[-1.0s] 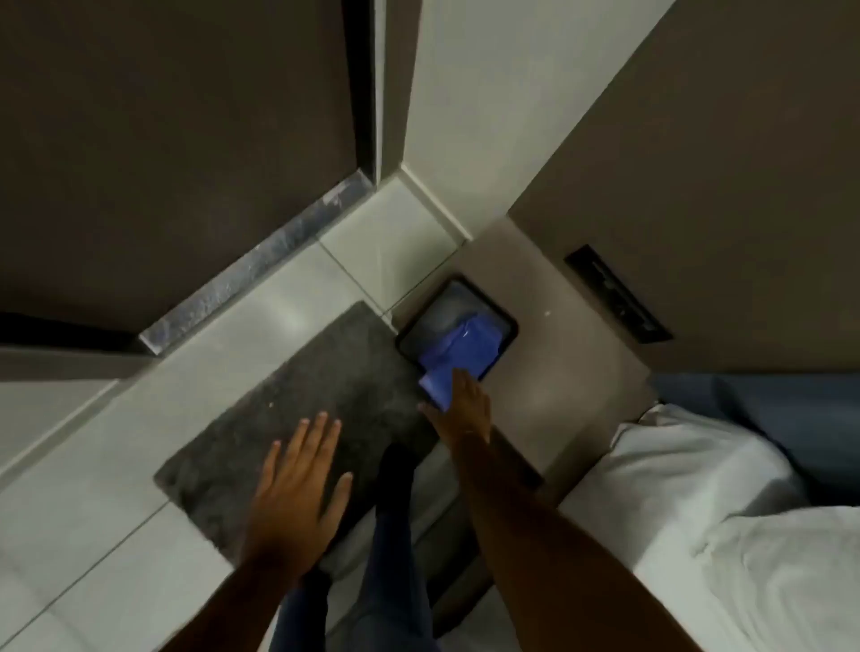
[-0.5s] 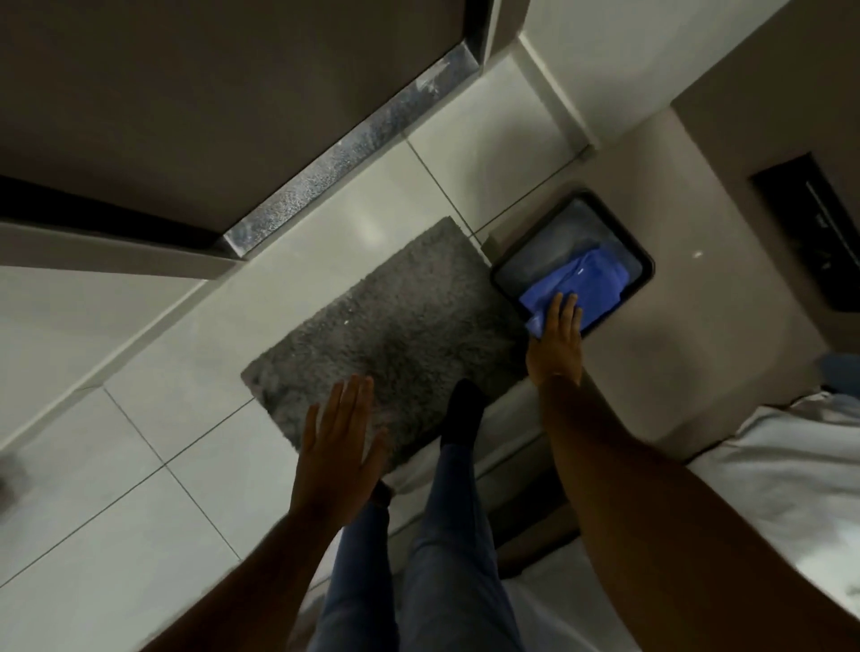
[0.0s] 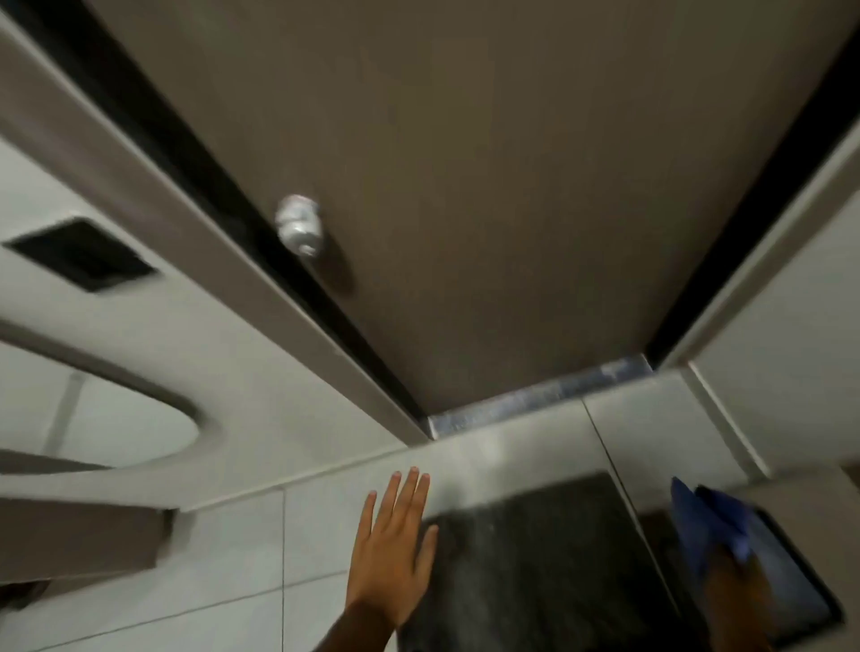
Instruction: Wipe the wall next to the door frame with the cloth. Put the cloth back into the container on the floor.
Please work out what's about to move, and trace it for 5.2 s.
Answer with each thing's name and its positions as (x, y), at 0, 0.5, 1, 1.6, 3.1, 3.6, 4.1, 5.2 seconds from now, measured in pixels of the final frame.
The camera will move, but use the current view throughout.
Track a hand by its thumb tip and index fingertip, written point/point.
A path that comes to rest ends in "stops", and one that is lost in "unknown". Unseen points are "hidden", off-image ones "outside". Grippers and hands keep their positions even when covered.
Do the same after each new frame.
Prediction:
blue cloth: (708, 524) outside outside hidden (188, 238) outside hidden outside
left hand: (441, 518)/(426, 466) outside outside outside outside outside outside outside/(602, 578)
right hand: (689, 506)/(694, 516) outside outside unknown

